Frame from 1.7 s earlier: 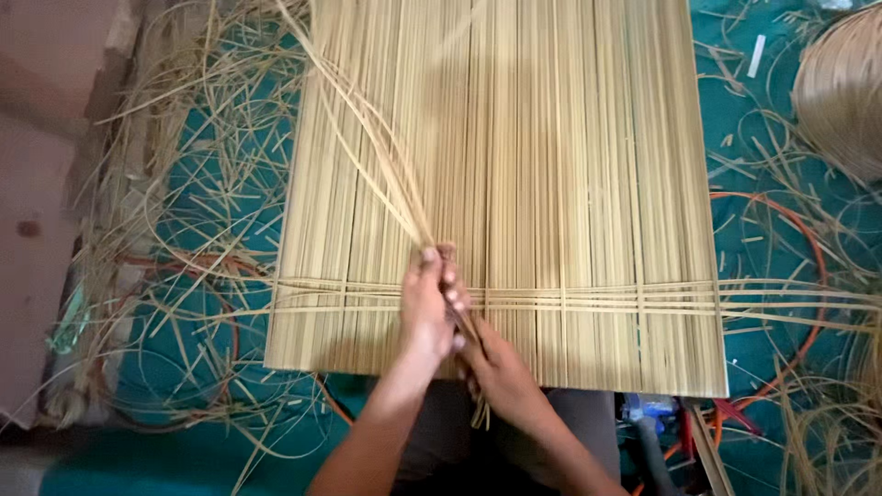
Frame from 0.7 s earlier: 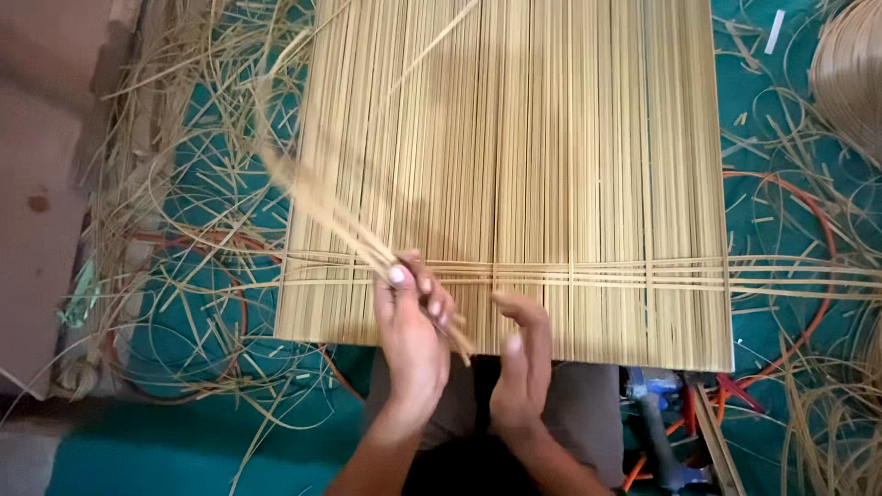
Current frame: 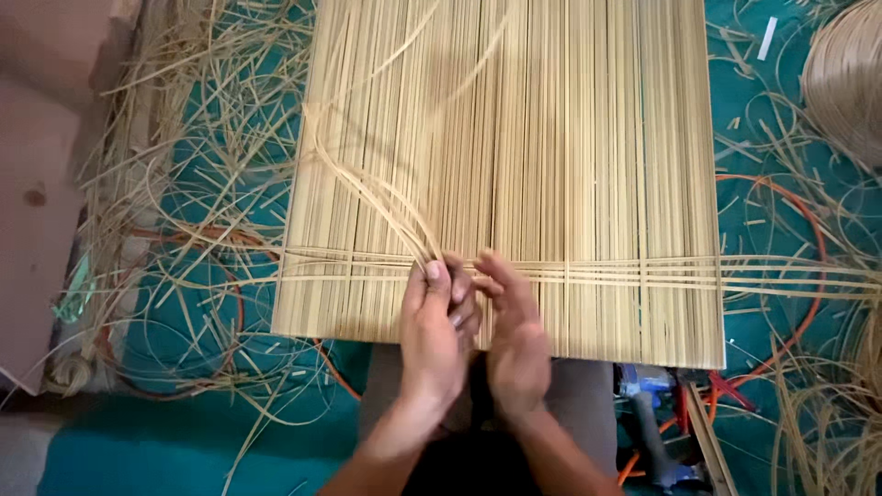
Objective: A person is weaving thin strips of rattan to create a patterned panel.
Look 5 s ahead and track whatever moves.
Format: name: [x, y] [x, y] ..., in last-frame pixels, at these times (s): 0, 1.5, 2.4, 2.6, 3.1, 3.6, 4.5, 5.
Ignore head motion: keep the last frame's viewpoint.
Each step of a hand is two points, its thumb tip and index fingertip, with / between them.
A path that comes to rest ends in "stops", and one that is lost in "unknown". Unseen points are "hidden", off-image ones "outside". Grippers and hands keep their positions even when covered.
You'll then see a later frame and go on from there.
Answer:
bundle of thin rattan strips: [351, 176] [226, 278] [206, 303] [225, 250] [273, 256] [284, 262] [316, 243] [301, 257]
left hand: [460, 282]/[474, 265] [301, 357]/[318, 343] [254, 346]/[265, 348] [314, 340]/[330, 344] [353, 357]/[368, 361] [358, 364]/[376, 368] [353, 367]/[358, 371] [341, 387]/[355, 367]
right hand: [533, 326]/[492, 261] [327, 265]/[320, 207] [271, 302]/[273, 294] [296, 318]/[302, 309] [338, 333]/[344, 334] [342, 349]/[348, 349] [353, 341]/[356, 345] [337, 374]/[337, 368]

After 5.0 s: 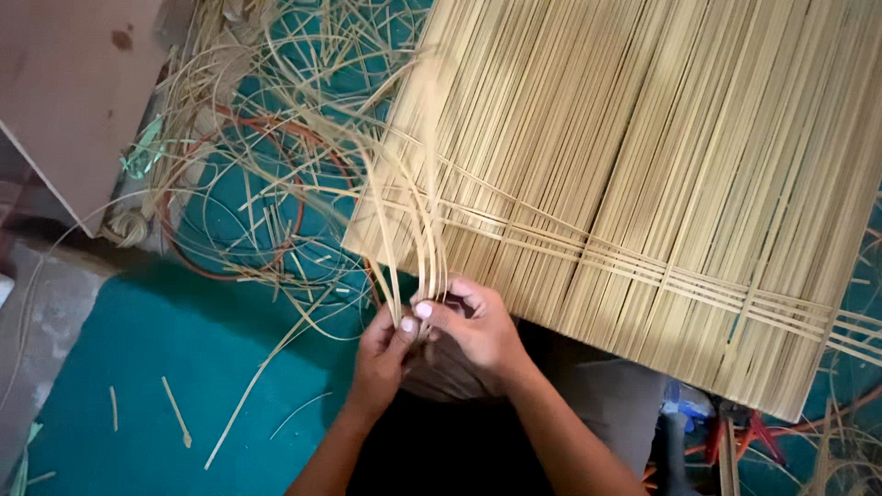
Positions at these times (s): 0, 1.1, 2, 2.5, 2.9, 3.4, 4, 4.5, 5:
bundle of thin rattan strips: [407, 179] [437, 186] [440, 186] [426, 191] [444, 200] [433, 203] [417, 203] [453, 194] [684, 163]
left hand: [413, 323]/[426, 307] [410, 307]/[425, 318] [433, 326]/[440, 333] [435, 324]/[432, 341] [440, 334]/[440, 352] [440, 327]/[455, 322] [459, 342]/[460, 346] [450, 340]/[461, 339] [419, 337]/[421, 338]
right hand: [418, 310]/[418, 303] [415, 310]/[414, 305] [430, 305]/[420, 288] [449, 301]/[449, 294] [451, 316]/[442, 310] [456, 303]/[463, 303] [462, 305]/[449, 289] [446, 316]/[448, 304] [727, 188]/[736, 175]

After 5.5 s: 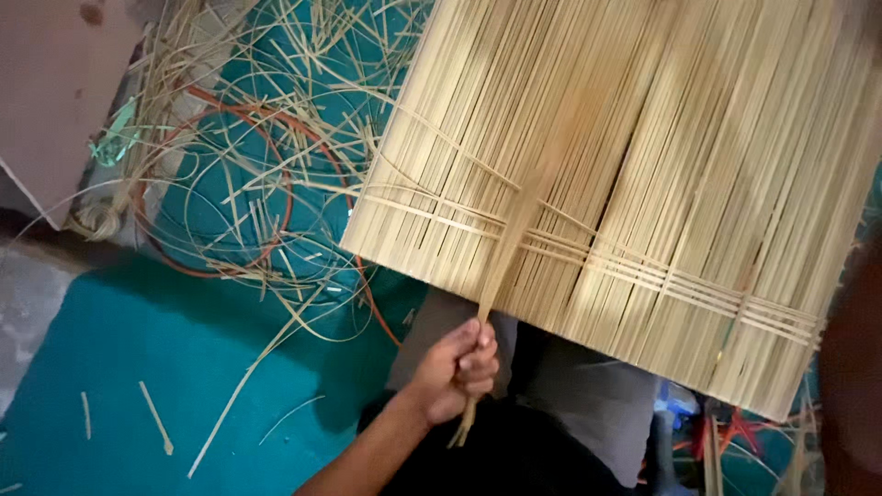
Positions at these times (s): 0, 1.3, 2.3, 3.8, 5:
bundle of thin rattan strips: [531, 193] [408, 181] [431, 172] [424, 173] [356, 65]
left hand: [475, 322]/[479, 339] [458, 320]/[471, 322] [444, 296]/[446, 300] [435, 298]/[435, 304] [352, 135]/[362, 150]
right hand: [847, 136]/[814, 141] [452, 299]/[455, 282] [449, 274]/[453, 274] [438, 281]/[443, 276] [474, 211]/[455, 199]

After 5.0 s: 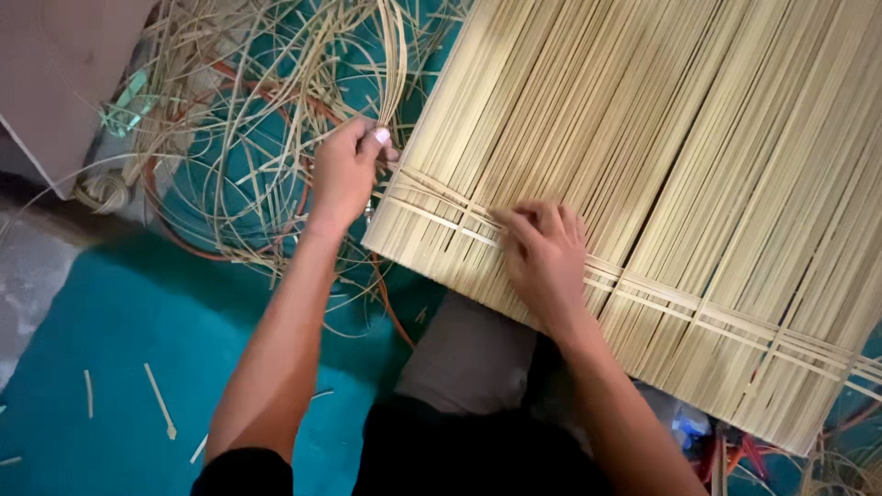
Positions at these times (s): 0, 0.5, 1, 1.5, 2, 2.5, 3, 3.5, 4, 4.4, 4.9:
bundle of thin rattan strips: [393, 55] [399, 29] [403, 39] [400, 37] [430, 36] [462, 40] [535, 70] [518, 72] [519, 71] [526, 74] [580, 124]
left hand: [383, 131]/[391, 147] [396, 109]/[410, 121] [399, 110]/[408, 122] [396, 104]/[409, 120] [421, 100]/[421, 95] [425, 112]/[438, 107] [397, 128]/[398, 114] [479, 146]/[488, 136] [481, 143]/[490, 142] [487, 144]/[499, 125] [482, 172]/[493, 163]
right hand: [507, 223]/[487, 209] [446, 123]/[441, 108] [438, 123]/[428, 113] [445, 113]/[436, 110] [468, 87]/[456, 71] [450, 100]/[459, 55] [520, 114]/[532, 103] [520, 150]/[515, 142] [509, 126]/[517, 118] [522, 109]/[520, 115] [562, 153]/[595, 115]

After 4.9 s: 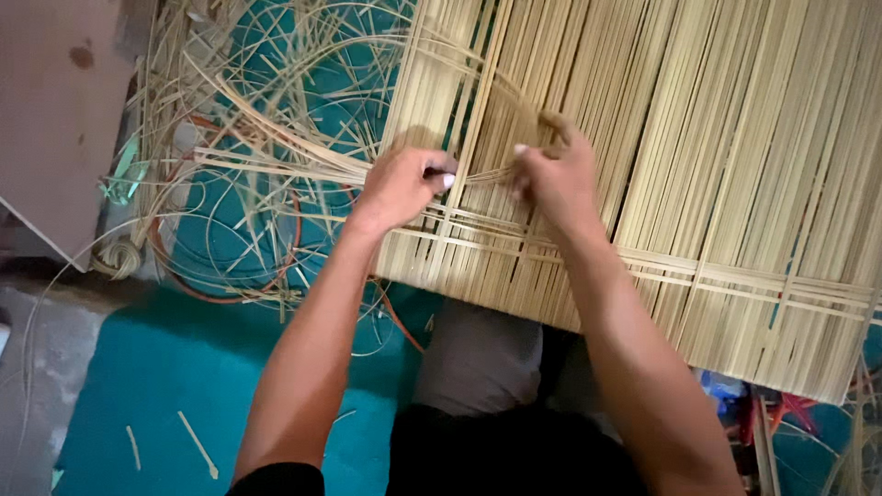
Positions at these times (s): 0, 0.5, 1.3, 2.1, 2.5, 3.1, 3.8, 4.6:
bundle of thin rattan strips: [531, 117] [592, 116] [573, 100] [670, 149] [668, 142] [665, 138] [763, 197] [762, 189]
left hand: [447, 181]/[457, 170] [524, 191]/[529, 174] [528, 172]/[532, 170] [532, 209]/[535, 197] [621, 215]/[618, 207] [620, 201]/[624, 201] [623, 234]/[624, 220] [719, 236]/[718, 236]
right hand: [516, 150]/[543, 106] [567, 148]/[574, 139] [557, 154]/[556, 143] [656, 179]/[669, 169] [681, 185]/[667, 177] [657, 172]/[648, 172] [753, 213]/[763, 197] [737, 200]/[732, 193]

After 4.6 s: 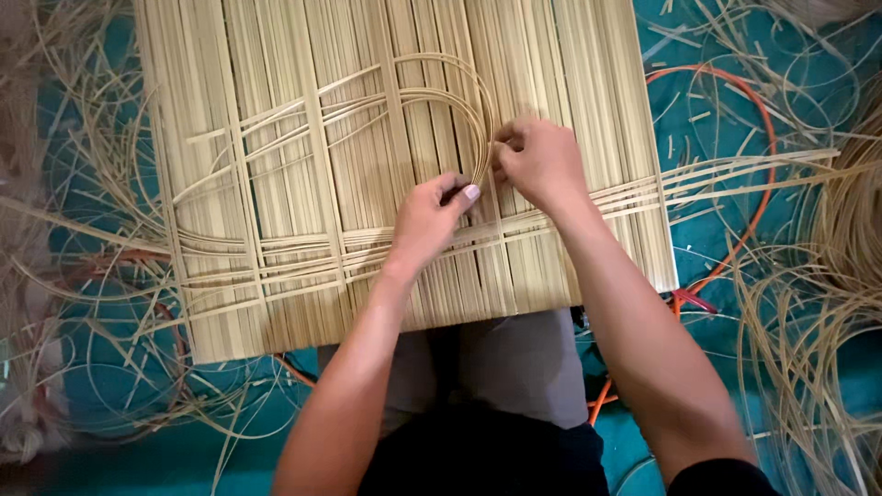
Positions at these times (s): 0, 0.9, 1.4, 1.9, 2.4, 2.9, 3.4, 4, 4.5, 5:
bundle of thin rattan strips: [485, 138] [475, 138] [480, 150] [578, 164] [578, 141] [577, 138] [571, 137] [642, 158] [652, 151] [648, 152]
left hand: [473, 194]/[479, 192] [467, 186]/[472, 182] [486, 206]/[489, 193] [501, 196]/[505, 189] [562, 192]/[568, 186] [560, 183]/[566, 184] [559, 174]/[562, 162] [565, 205]/[574, 197] [638, 185]/[638, 170] [645, 183]/[644, 155]
right hand: [493, 150]/[494, 144] [487, 153]/[492, 143] [487, 154]/[489, 139] [572, 147]/[581, 140] [604, 193]/[599, 183] [575, 156]/[570, 143] [580, 144]/[583, 146] [639, 148]/[654, 126] [658, 163]/[665, 143] [662, 153]/[667, 149]

